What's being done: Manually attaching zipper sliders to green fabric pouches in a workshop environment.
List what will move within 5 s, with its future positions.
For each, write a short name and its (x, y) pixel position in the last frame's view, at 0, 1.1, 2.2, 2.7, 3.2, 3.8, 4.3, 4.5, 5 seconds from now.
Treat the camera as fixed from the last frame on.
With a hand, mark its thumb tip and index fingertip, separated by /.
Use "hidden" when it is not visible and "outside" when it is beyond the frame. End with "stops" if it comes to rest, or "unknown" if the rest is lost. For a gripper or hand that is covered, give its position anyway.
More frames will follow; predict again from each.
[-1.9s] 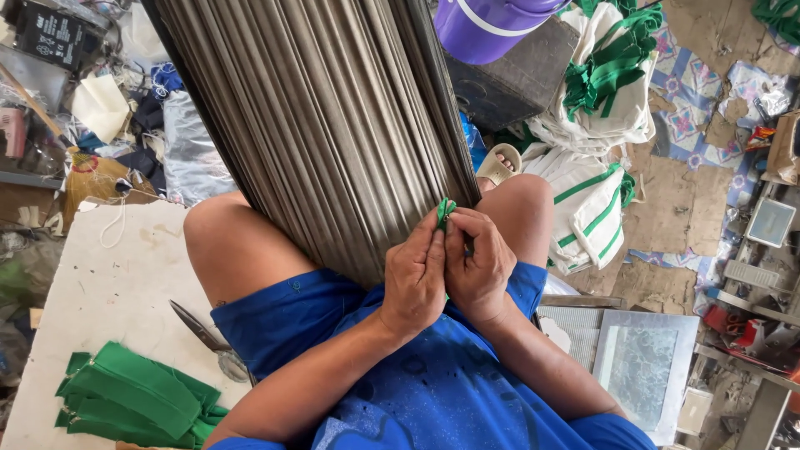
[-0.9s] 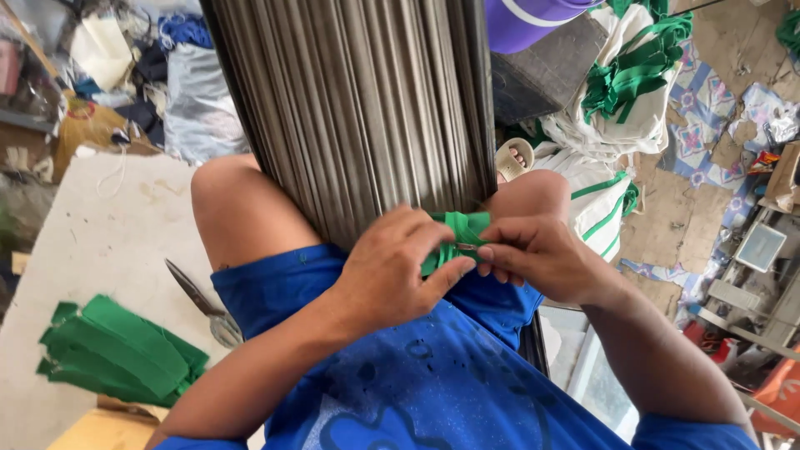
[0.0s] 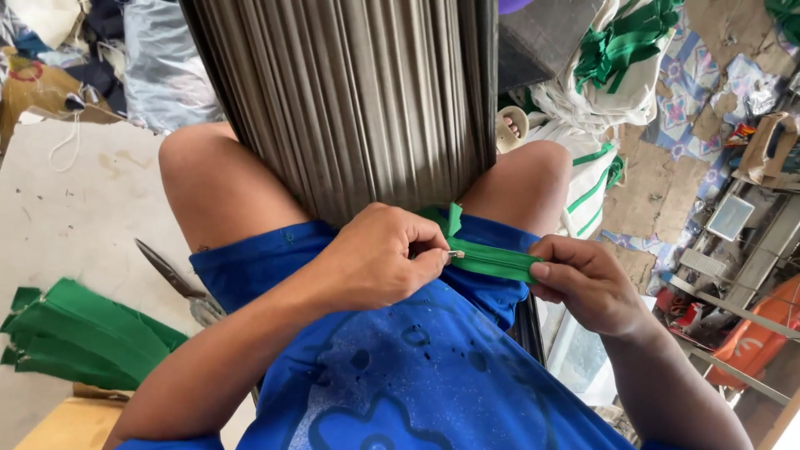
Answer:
green fabric zipper panel: (472, 255) (468, 259) (372, 211) (363, 219) (367, 202) (332, 219) (382, 177) (424, 94) (407, 147)
left hand: (441, 251)/(443, 270) (450, 270)/(433, 279) (365, 218)/(352, 216) (365, 229)/(369, 206) (328, 229)/(332, 209) (240, 288)/(262, 288) (410, 150)/(402, 162) (441, 79)/(438, 92) (431, 104)/(435, 102)
right hand: (537, 264)/(530, 281) (517, 329)/(566, 345) (406, 253)/(400, 240) (380, 227)/(380, 230) (378, 220)/(372, 233) (428, 143)/(426, 142) (412, 170)/(409, 166) (444, 115)/(452, 107) (418, 119)/(422, 134)

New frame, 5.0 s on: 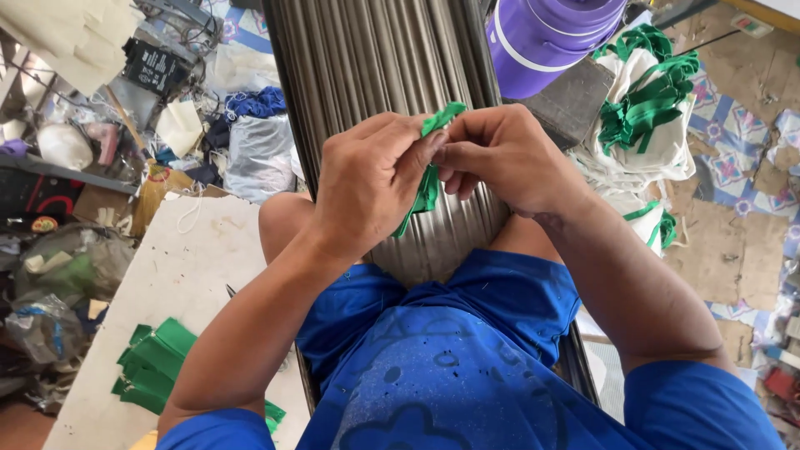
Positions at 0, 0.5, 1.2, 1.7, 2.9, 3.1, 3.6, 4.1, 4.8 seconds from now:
green fabric zipper panel: (428, 169) (365, 148) (350, 162) (367, 163) (394, 199) (395, 202) (394, 201) (312, 235) (193, 371)
left hand: (437, 134)/(441, 135) (390, 132)/(389, 136) (211, 134)/(210, 124) (238, 189)/(234, 182) (263, 241)/(254, 254) (261, 244)/(250, 258) (231, 231)/(223, 226) (279, 352)/(272, 353) (273, 412)/(275, 414)
right hand: (436, 154)/(440, 164) (449, 178)/(454, 192) (470, 179)/(472, 164) (457, 161)/(471, 128) (495, 155)/(498, 163) (494, 159)/(498, 167) (468, 158)/(480, 165) (299, 172)/(288, 168) (279, 206)/(297, 195)

